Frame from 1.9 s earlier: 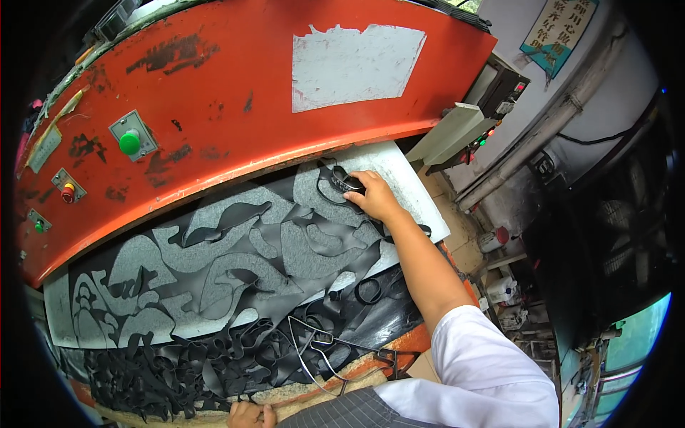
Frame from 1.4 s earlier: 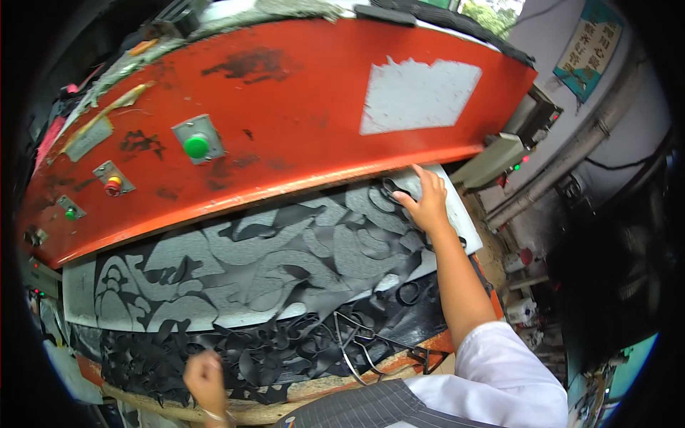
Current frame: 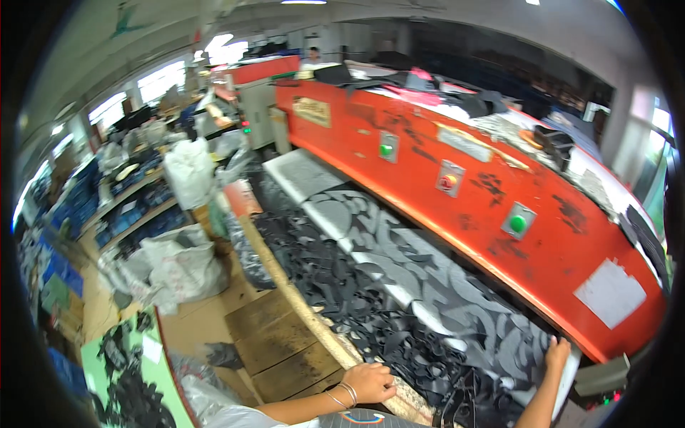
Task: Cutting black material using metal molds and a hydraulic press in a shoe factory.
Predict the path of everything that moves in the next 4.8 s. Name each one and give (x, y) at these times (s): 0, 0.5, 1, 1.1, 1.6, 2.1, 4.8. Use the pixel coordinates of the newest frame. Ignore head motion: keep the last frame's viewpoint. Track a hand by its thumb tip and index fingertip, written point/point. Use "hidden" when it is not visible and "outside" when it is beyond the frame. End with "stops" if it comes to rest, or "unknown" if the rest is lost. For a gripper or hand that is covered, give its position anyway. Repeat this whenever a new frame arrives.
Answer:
small metal cutting die: hidden hidden hidden (429, 362) (287, 368) hidden hidden
black material sheet with cutouts: (439, 273) (439, 273) (439, 273) (439, 273) (439, 273) (439, 273) (408, 238)
left hand: (395, 386)/(385, 385) (401, 386)/(388, 382) (383, 381)/(382, 377) (371, 386)/(377, 369) (280, 382)/(275, 381) (151, 404)/(163, 408) (371, 193)/(369, 193)

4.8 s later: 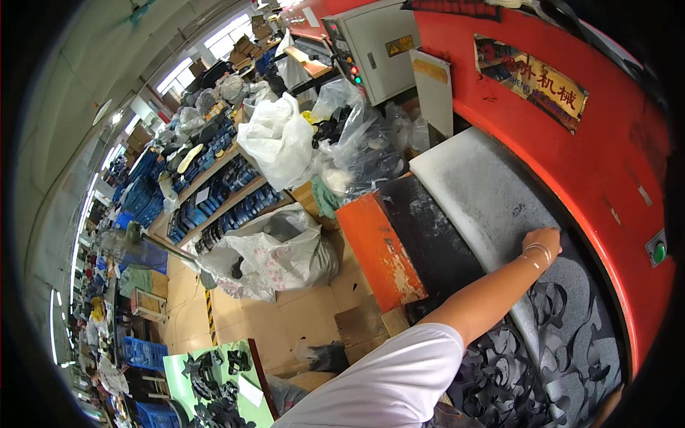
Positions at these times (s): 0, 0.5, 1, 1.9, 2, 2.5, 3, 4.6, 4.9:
black material sheet with cutouts: (578, 337) (573, 325) (574, 327) (584, 359) (588, 358) (581, 342) stops
left hand: (557, 247)/(551, 243) (529, 255)/(518, 251) (514, 266)/(497, 261) (487, 355)/(496, 340) (485, 356)/(505, 335) (537, 359)/(557, 332) (472, 383)/(499, 352) (494, 292)/(506, 272) unknown

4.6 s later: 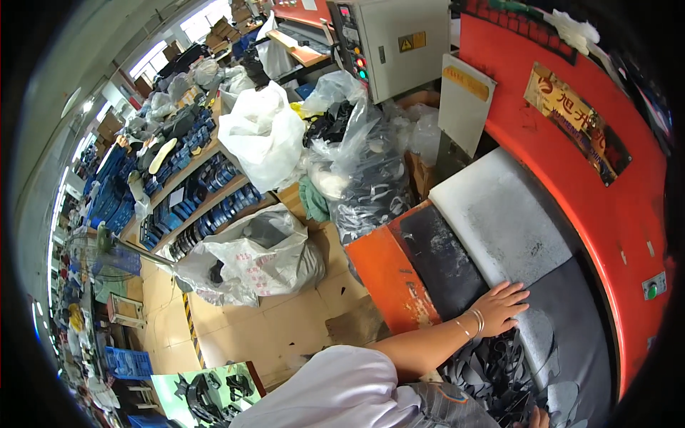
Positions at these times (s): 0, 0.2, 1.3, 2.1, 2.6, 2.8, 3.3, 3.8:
right hand: outside/(525, 414) (517, 411)/(513, 402) unknown

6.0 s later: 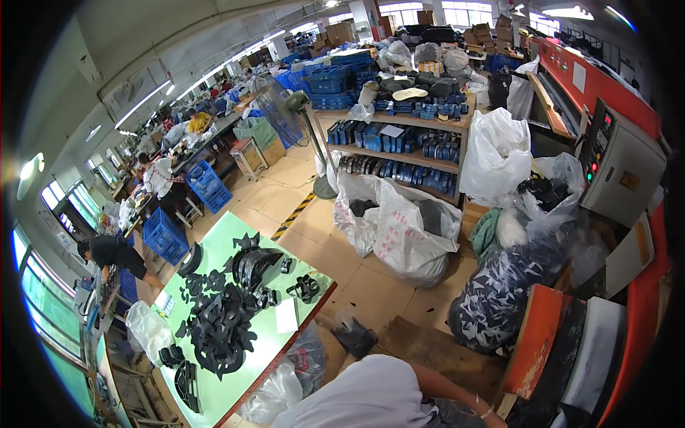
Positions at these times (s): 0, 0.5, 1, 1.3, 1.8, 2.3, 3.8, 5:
arch-shaped black cut piece: hidden hidden hidden hidden hidden (558, 389) (541, 364) (541, 364)
left hand: outside (461, 417)/(468, 420) outside outside outside (563, 414)/outside unknown

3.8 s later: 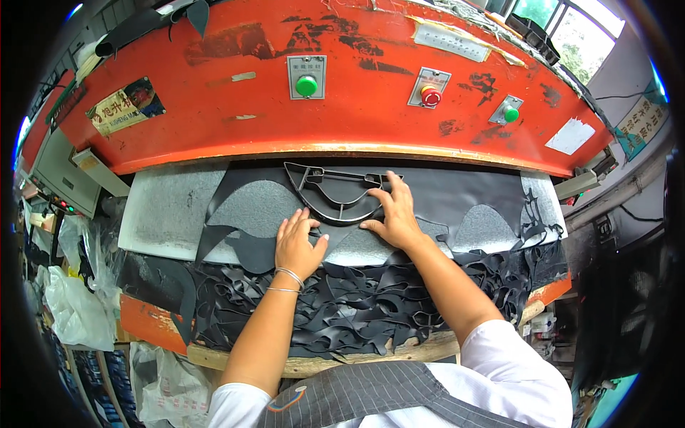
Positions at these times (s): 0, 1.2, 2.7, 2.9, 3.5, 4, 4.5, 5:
large arch-shaped metal cutting die: (340, 192) (338, 183) (360, 205) (353, 219) (274, 381) (257, 403) (328, 342) (405, 209)
arch-shaped black cut piece: hidden hidden hidden hidden (284, 338) (242, 314) (160, 330) (180, 323)
left hand: (325, 238)/(315, 225) (307, 156)/(301, 159) (330, 365)/(327, 361) (333, 363)/(339, 360) (257, 363)/(279, 350) (283, 353)/(291, 351) (142, 312)/(152, 323) (236, 299)/(230, 283)
right hand: (364, 226)/(369, 197) (524, 129)/(528, 125) (349, 254)/(345, 225) (339, 252)/(329, 224) (307, 403)/(290, 370) (294, 366)/(255, 364) (402, 295)/(413, 290) (440, 205)/(449, 211)

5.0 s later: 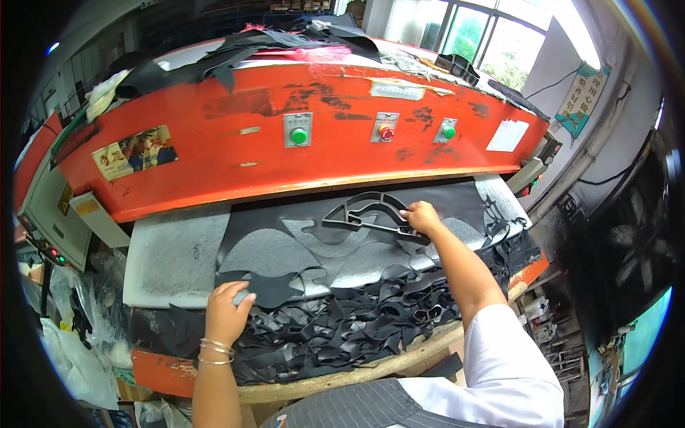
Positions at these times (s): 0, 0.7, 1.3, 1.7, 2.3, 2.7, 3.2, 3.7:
large arch-shaped metal cutting die: (375, 216) (373, 211) (375, 205) (374, 201) (368, 215) stops
left hand: (253, 296)/(246, 284) (307, 247)/(304, 240) (307, 250)/(305, 243) (308, 248)/(308, 240) (314, 245)/(311, 240) (313, 240)/(309, 236) stops
right hand: (402, 212)/(410, 217) (398, 231)/(397, 213) (404, 243)/(401, 217) (406, 244)/(403, 216) (404, 241)/(402, 216) (403, 237)/(403, 211) stops

